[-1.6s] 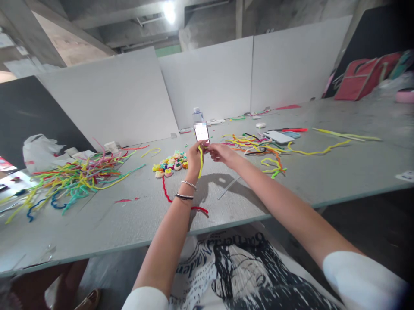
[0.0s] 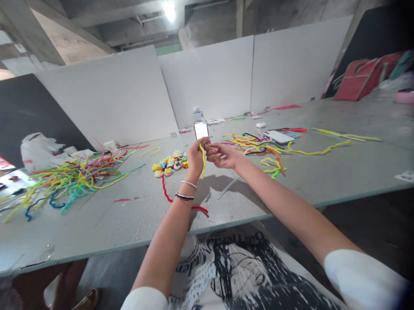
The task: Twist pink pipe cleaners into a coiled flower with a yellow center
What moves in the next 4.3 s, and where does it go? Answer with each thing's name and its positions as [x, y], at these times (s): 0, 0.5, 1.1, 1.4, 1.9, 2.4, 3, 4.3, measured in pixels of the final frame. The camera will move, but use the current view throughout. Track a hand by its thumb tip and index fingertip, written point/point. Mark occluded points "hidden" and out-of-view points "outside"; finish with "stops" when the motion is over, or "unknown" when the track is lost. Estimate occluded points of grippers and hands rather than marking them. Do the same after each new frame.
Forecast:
left hand: [204, 144]/[209, 138] [204, 148]/[209, 141] [203, 141]/[207, 139] [205, 139]/[208, 137] [210, 141]/[209, 136] [210, 141]/[209, 138] [211, 141]/[209, 139] [212, 159]/[216, 158]

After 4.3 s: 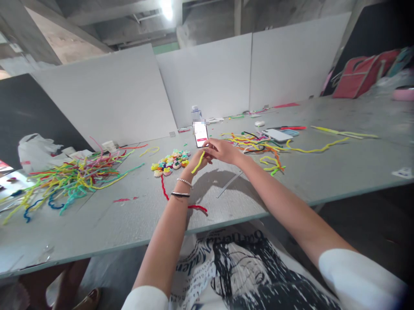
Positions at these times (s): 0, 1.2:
left hand: [211, 158]/[214, 157] [214, 145]/[216, 146]
right hand: [204, 150]/[205, 149] [208, 139]/[213, 144]

